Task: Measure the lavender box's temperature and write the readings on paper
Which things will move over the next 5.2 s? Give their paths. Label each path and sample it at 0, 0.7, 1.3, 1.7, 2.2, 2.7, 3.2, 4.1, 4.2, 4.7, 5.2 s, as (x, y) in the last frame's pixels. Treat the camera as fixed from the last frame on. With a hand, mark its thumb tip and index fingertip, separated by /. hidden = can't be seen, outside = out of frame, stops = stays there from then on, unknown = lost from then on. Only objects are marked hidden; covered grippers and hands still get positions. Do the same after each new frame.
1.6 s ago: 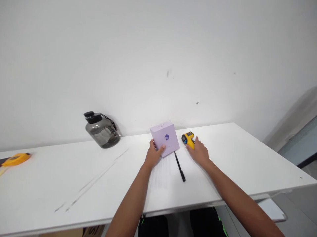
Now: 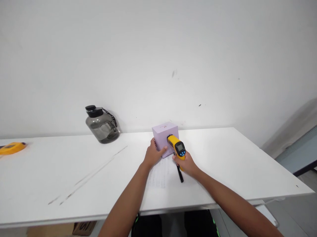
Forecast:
yellow infrared thermometer: (177, 147) (178, 147) (192, 139) (190, 139) (189, 140) stops
right hand: (172, 156)/(175, 154) (172, 156)/(176, 155) (183, 143)/(189, 142) (182, 144)/(188, 143) (182, 145)/(187, 144) stops

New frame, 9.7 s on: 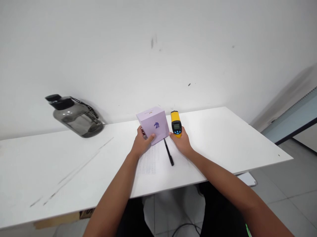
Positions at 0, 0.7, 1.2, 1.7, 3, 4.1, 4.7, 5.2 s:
yellow infrared thermometer: (176, 124) (175, 125) (178, 123) (181, 124) (182, 133) stops
black pen: (169, 152) (169, 152) (169, 152) (169, 152) (175, 155) (179, 157) (173, 152) (172, 152)
right hand: (170, 132)/(174, 129) (169, 133)/(174, 129) (171, 130)/(182, 121) (176, 129)/(184, 121) (169, 149)/(164, 140) (162, 152)/(168, 152) (158, 155)/(164, 160) (158, 156)/(164, 161)

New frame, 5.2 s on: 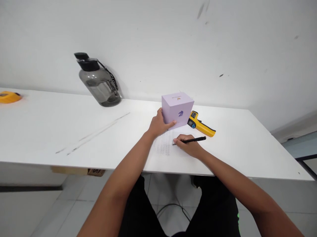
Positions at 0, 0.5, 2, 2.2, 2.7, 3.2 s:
black pen: (190, 140) (190, 141) (191, 140) (191, 141) (191, 140) (197, 141)
left hand: (176, 122)/(165, 108) (176, 122)/(165, 108) (176, 122)/(165, 108) (177, 122)/(165, 108) (175, 120)/(163, 108) (171, 114)/(164, 109)
right hand: (173, 140)/(177, 146) (173, 141)/(176, 147) (174, 140)/(178, 146) (175, 139)/(179, 146) (174, 140)/(181, 146) (178, 132)/(178, 138)

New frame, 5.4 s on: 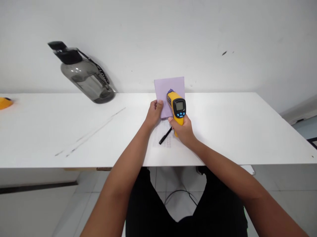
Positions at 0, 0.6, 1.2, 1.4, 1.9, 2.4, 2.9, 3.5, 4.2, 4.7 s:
yellow infrared thermometer: (177, 109) (179, 106) (179, 106) (179, 106) (181, 106) (181, 106) (180, 106) (179, 107) (199, 93) (196, 104)
right hand: (168, 117)/(173, 117) (170, 117)/(173, 115) (171, 117)/(173, 117) (171, 117)/(173, 117) (173, 118)/(176, 112) (172, 118)/(175, 114) (171, 119)/(175, 114) (171, 119)/(175, 113) (193, 99)/(198, 95) (193, 111)/(198, 106)

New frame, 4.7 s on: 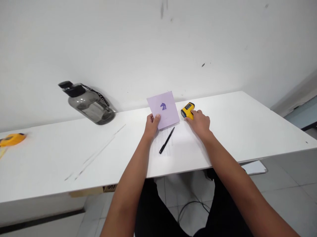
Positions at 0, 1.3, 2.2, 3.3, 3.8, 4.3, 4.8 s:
black pen: (167, 141) (188, 142) (185, 136) stops
right hand: (187, 117)/(191, 112) (169, 141)/(170, 141) (170, 139)/(176, 144) (170, 138)/(177, 144) (170, 138)/(178, 144) stops

